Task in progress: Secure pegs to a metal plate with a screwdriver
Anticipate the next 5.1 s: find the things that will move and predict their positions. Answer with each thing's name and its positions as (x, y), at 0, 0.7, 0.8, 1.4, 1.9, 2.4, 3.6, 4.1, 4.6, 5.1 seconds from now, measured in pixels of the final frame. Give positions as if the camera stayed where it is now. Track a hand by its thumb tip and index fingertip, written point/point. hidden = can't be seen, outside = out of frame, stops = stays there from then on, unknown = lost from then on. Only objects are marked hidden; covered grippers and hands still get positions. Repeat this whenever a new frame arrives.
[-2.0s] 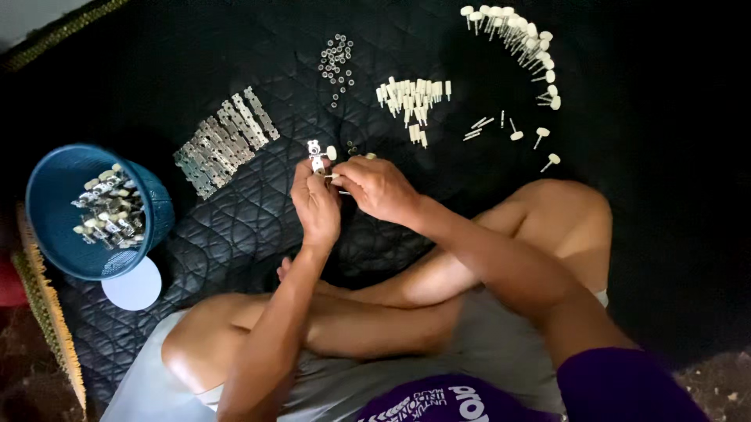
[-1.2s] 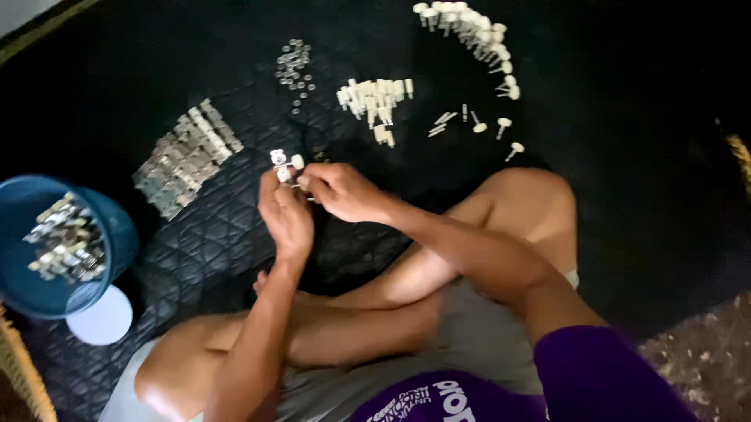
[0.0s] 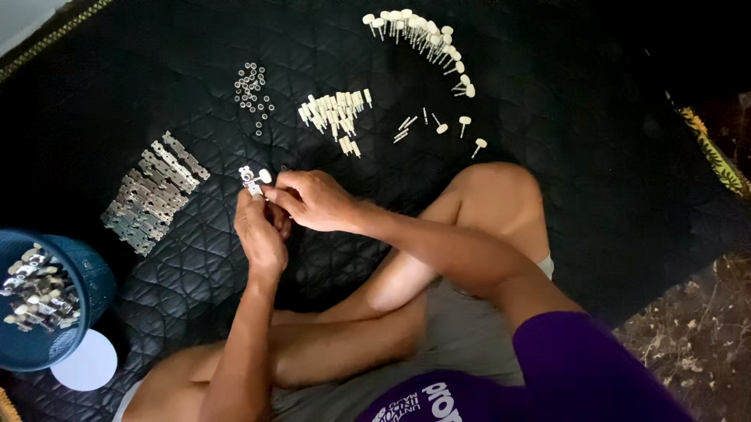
left hand: (256, 196)/(273, 195) (258, 197)/(273, 200) (255, 197)/(271, 199) (256, 196)/(272, 199) (258, 195)/(273, 195) (272, 192)/(276, 178) (276, 190)/(272, 180) (274, 194)/(270, 187) (257, 192)/(267, 192) (257, 190)/(265, 187)
right hand: (269, 194)/(279, 199) (267, 194)/(279, 207) (267, 193)/(279, 206) (269, 193)/(278, 206) (268, 192)/(278, 204) (275, 180)/(282, 188) (272, 181)/(280, 190) (272, 184)/(280, 192) (272, 189)/(277, 191) (275, 192)/(277, 194)

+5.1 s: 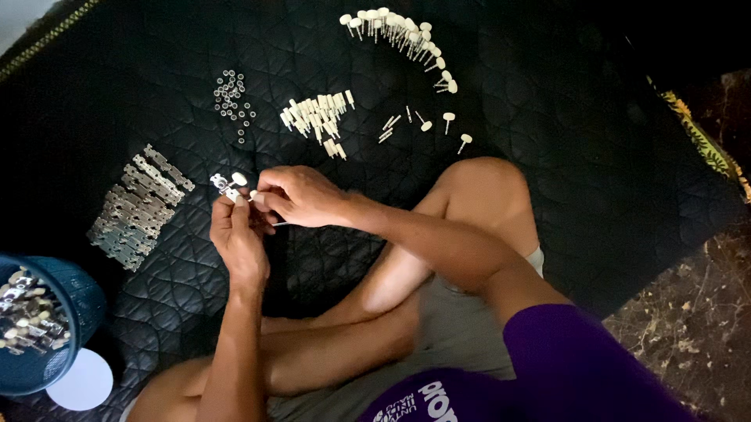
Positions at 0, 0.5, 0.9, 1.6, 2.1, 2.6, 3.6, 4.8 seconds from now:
metal tuner plate: (233, 195) (244, 192) (267, 190) (257, 196) (262, 191) (272, 194) (288, 199) (243, 182)
cream-knobbed tuning peg: (252, 197) (261, 192) (284, 189) (272, 193) (278, 191) (288, 196) (303, 201) (256, 180)
left hand: (240, 199)/(249, 195) (257, 196)/(262, 192) (282, 200)/(284, 188) (270, 207)/(261, 185) (273, 203)/(265, 180) (283, 209)/(270, 184) (297, 213)/(299, 196) (253, 194)/(253, 181)
right hand: (258, 200)/(260, 201) (442, 55)/(442, 60) (415, 87)/(413, 91) (396, 122)/(398, 123) (320, 155)/(315, 153) (279, 199)/(274, 196) (291, 204)/(294, 200) (252, 117)/(258, 116)

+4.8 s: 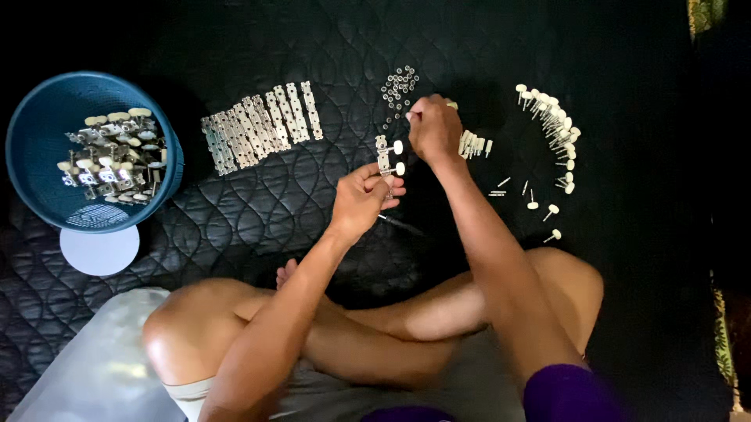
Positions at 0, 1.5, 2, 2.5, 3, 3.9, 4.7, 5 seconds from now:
metal tuner plate: (385, 164) (399, 177) (398, 178) (397, 178) (396, 178) (393, 179) (393, 183) (385, 173)
cream-knobbed tuning peg: (397, 169) hidden hidden hidden hidden hidden (405, 185) (397, 175)
left hand: (391, 179)/(388, 167) (397, 193)/(394, 178) (396, 194)/(394, 176) (396, 193)/(393, 178) (391, 193)/(388, 173) (398, 195)/(393, 182) (401, 195)/(394, 187) (393, 184)/(387, 176)
right hand: (411, 116)/(415, 117) (406, 182)/(404, 180) (405, 183)/(402, 183) (405, 181)/(402, 182) (403, 182)/(401, 182) (398, 184)/(399, 181) (426, 176)/(421, 172) (404, 228)/(408, 215)

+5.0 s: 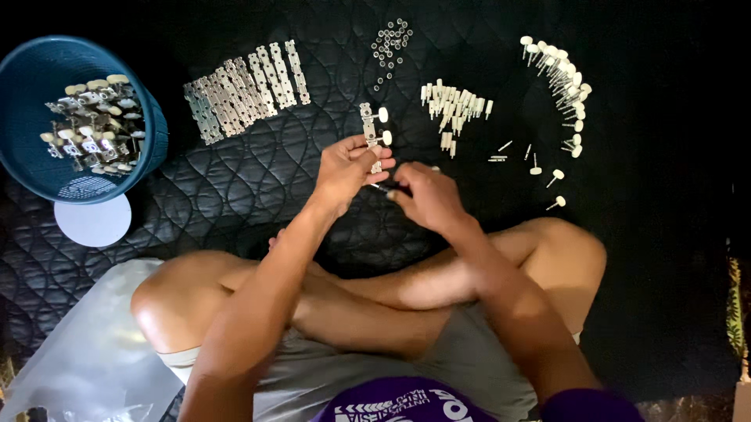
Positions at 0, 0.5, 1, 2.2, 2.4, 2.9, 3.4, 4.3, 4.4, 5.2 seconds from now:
metal tuner plate: (371, 136) (357, 126) (370, 139) (370, 141) (371, 141) (371, 144) (368, 141) stops
black-handled screwdriver: (394, 193) (417, 140) (414, 143) (410, 149) stops
cream-knobbed tuning peg: (384, 138) (372, 126) (383, 143) (383, 145) (382, 146) (382, 148) (378, 144) (374, 140) (372, 140) hidden
left hand: (379, 148)/(375, 140) (368, 139)/(363, 130) (377, 151)/(372, 143) (376, 155)/(368, 144) (375, 153)/(369, 144) (377, 156)/(369, 148) (366, 154)/(358, 135) (365, 151)/(354, 135) (365, 150)/(353, 134) (363, 152)/(354, 128)
right hand: (394, 195)/(398, 181) (428, 164)/(426, 154) (427, 149)/(418, 137) (419, 153)/(407, 148) (420, 155)/(405, 152) (412, 160)/(398, 157) (414, 160)/(411, 151) (420, 152)/(418, 142) (414, 162)/(422, 145) (413, 160)/(419, 150)

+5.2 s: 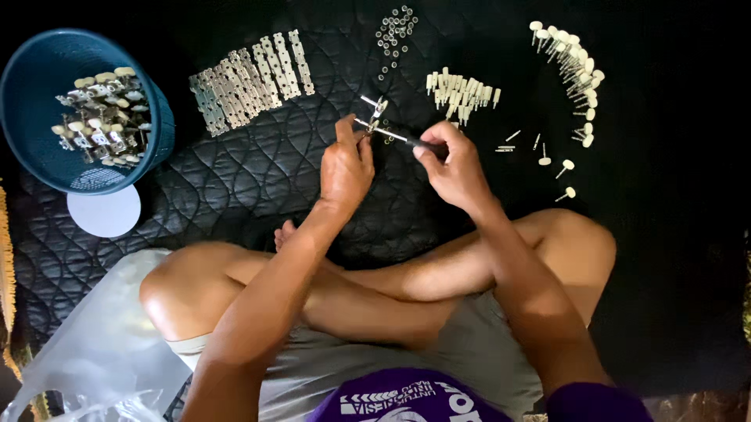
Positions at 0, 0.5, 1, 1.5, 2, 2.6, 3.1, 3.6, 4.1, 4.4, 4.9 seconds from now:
right hand: (418, 150)/(423, 140) (417, 146)/(411, 151) (406, 157)/(415, 141) (408, 151)/(411, 147) (411, 146)/(407, 152) (407, 151)/(413, 142) (408, 148)/(408, 144) (412, 147)/(410, 149) (411, 152)/(411, 153) (407, 153)/(411, 147) (403, 157)/(402, 147)

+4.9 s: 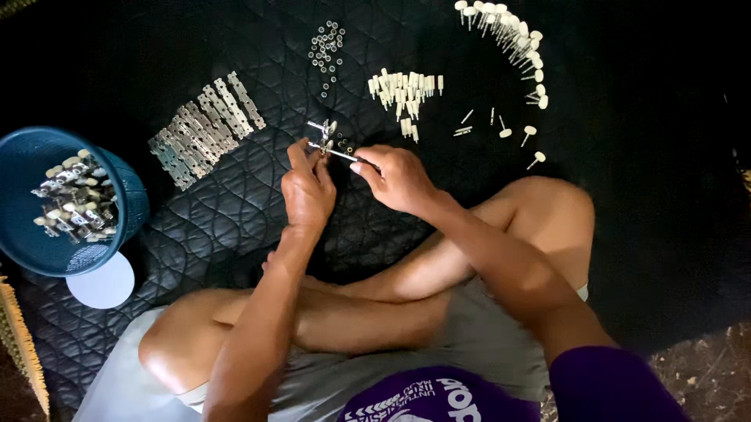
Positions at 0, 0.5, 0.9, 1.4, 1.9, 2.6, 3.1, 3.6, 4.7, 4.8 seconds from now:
metal tuner plate: (325, 143) (320, 144) (304, 136) (313, 141) (322, 145) (325, 148) (336, 148) stops
black-handled screwdriver: (358, 161) (356, 160) (356, 176) (376, 199) stops
cream-knobbed tuning peg: hidden (330, 144) (318, 134) (327, 138) (336, 145) (339, 145) (350, 146) stops
cream-knobbed tuning peg: (505, 130) (505, 130) (505, 130) (505, 130) (505, 130) (513, 116) (384, 142) (357, 169) (350, 175) (350, 174)
left hand: (321, 163)/(310, 140) (320, 159)/(309, 140) (312, 147)/(306, 133) (326, 150)/(317, 139) (330, 147)/(327, 143) (327, 155)/(328, 143) (340, 158)/(338, 141) (344, 164)/(343, 143) stops
right hand: (355, 167)/(353, 157) (354, 164)/(349, 155) (366, 192)/(364, 180) (386, 188)/(388, 182) (523, 128)/(523, 128) (518, 124)/(524, 123) (393, 147)/(377, 134) (363, 169)/(351, 165) (355, 171)/(345, 175) (357, 168)/(347, 174)

